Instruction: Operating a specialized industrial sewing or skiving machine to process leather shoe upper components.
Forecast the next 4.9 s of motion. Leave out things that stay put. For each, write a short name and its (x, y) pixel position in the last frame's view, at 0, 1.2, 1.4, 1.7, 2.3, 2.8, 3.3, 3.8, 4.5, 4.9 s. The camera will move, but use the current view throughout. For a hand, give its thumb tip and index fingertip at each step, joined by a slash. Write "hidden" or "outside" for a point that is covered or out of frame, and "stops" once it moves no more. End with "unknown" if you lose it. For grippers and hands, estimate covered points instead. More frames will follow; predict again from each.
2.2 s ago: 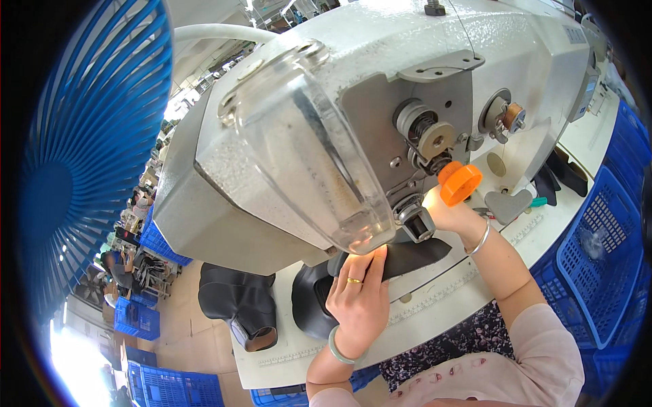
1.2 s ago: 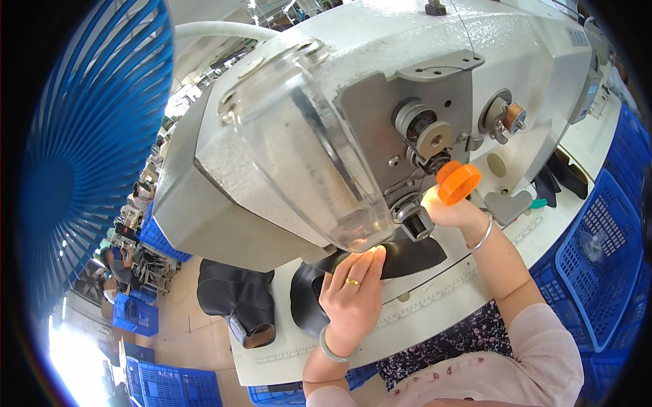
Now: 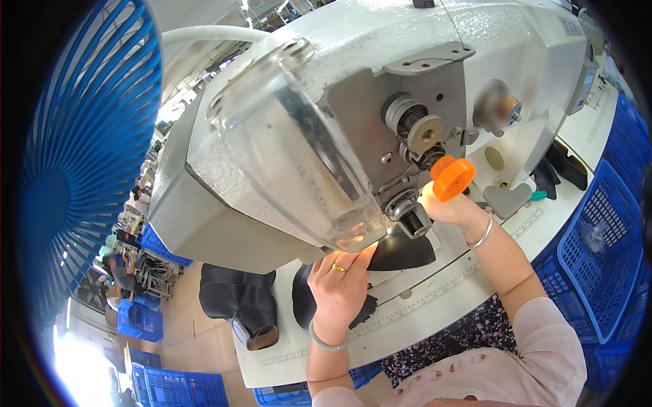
left hand: (355, 266)/(368, 244) (371, 268)/(379, 247) (369, 263)/(377, 244) (362, 265)/(374, 244) (367, 275)/(380, 248) (361, 270)/(376, 246) (368, 263)/(376, 250) (368, 256)/(373, 245) (361, 259)/(373, 246) (359, 255)/(370, 243)
right hand: (396, 206)/(425, 201) (408, 218)/(434, 230) (407, 217)/(432, 231) (407, 226)/(428, 241) (409, 234)/(423, 248) (405, 236)/(418, 256) (402, 237)/(414, 259) (398, 233)/(414, 252) (396, 236)/(413, 224) (392, 230)/(409, 219)

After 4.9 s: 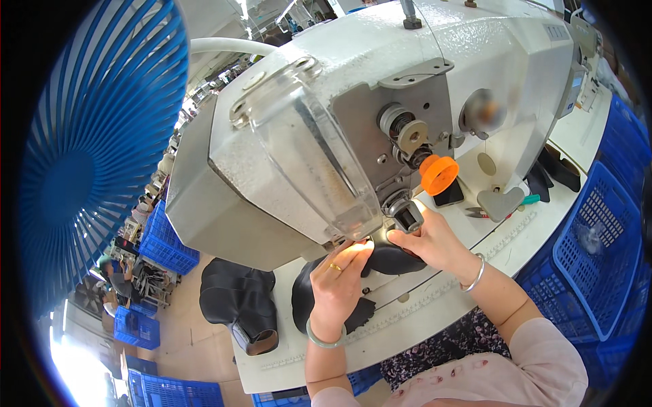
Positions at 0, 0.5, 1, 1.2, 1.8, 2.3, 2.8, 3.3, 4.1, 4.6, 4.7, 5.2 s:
black leather shoe upper with toe piece: (387, 255) (386, 258) (387, 257) (390, 254) (393, 250) (396, 243) (386, 247) (384, 244) (385, 238) (383, 241) stops
right hand: (389, 235)/(405, 225) (389, 236)/(397, 212) (388, 231)/(394, 210) (387, 230)/(392, 211) (392, 230)/(396, 215) (397, 220)/(405, 213) (415, 248)/(392, 237) (414, 242)/(393, 238) (414, 230)/(396, 229) (409, 224)/(395, 222) (408, 222)/(393, 220) (402, 225)/(399, 219)

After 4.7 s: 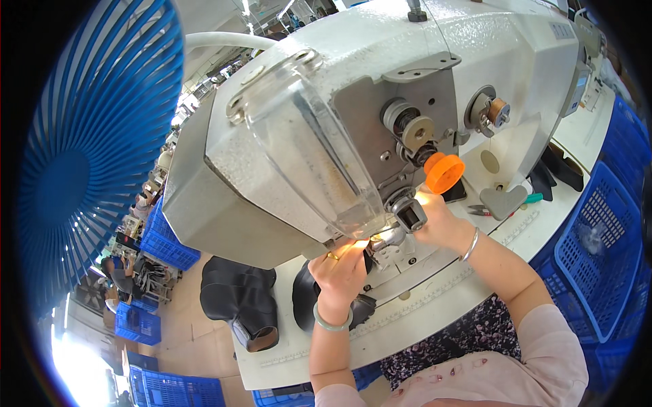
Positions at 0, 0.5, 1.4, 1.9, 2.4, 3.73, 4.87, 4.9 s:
black leather shoe upper with toe piece: (384, 238) (382, 238) (411, 298) (401, 312) (408, 321) (238, 311) (245, 293) (245, 293)
left hand: (354, 248)/(361, 245) (351, 251)/(357, 247) (405, 334)/(392, 298) (407, 351)/(389, 311) (402, 335)/(378, 316) (218, 319)/(220, 320) (296, 304)/(272, 277) (301, 308)/(281, 281)
right hand: (410, 219)/(395, 217) (404, 222)/(401, 216) (452, 323)/(452, 301) (449, 334)/(421, 292) (447, 334)/(423, 301) (439, 308)/(434, 306) (566, 181)/(568, 163) (567, 180)/(570, 166)

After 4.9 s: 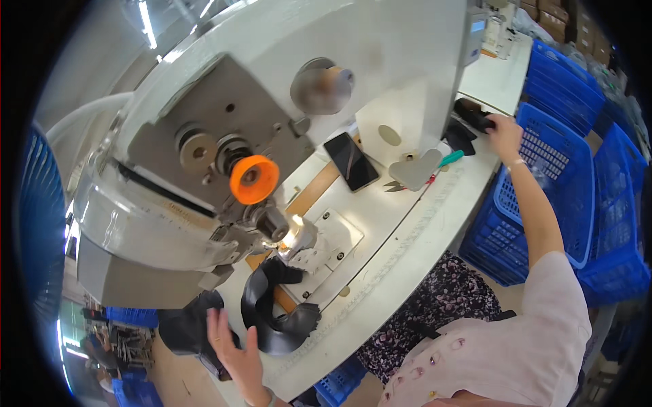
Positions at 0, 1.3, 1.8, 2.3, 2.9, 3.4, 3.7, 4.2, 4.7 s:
black leather shoe upper: (476, 116) (300, 260) (296, 254) (302, 254) (302, 253) (302, 251) (297, 252) (302, 237) (300, 250)
curved black leather strip: (257, 311) (265, 316) (299, 322) (314, 320) (313, 318) (319, 315) (323, 313) (320, 308) (323, 313)
left hand: (252, 333)/(225, 313) (271, 295)/(261, 282) (291, 296)/(284, 270) (299, 288)/(293, 261) (291, 282)/(290, 260) unknown
right hand: (491, 130)/(491, 116) (345, 242)/(325, 252) (328, 246)/(313, 247) (329, 254)/(313, 249) (327, 247)/(314, 247) (326, 243)/(315, 244) (333, 247)/(318, 245) (307, 264)/(341, 269) (313, 250)/(345, 279)

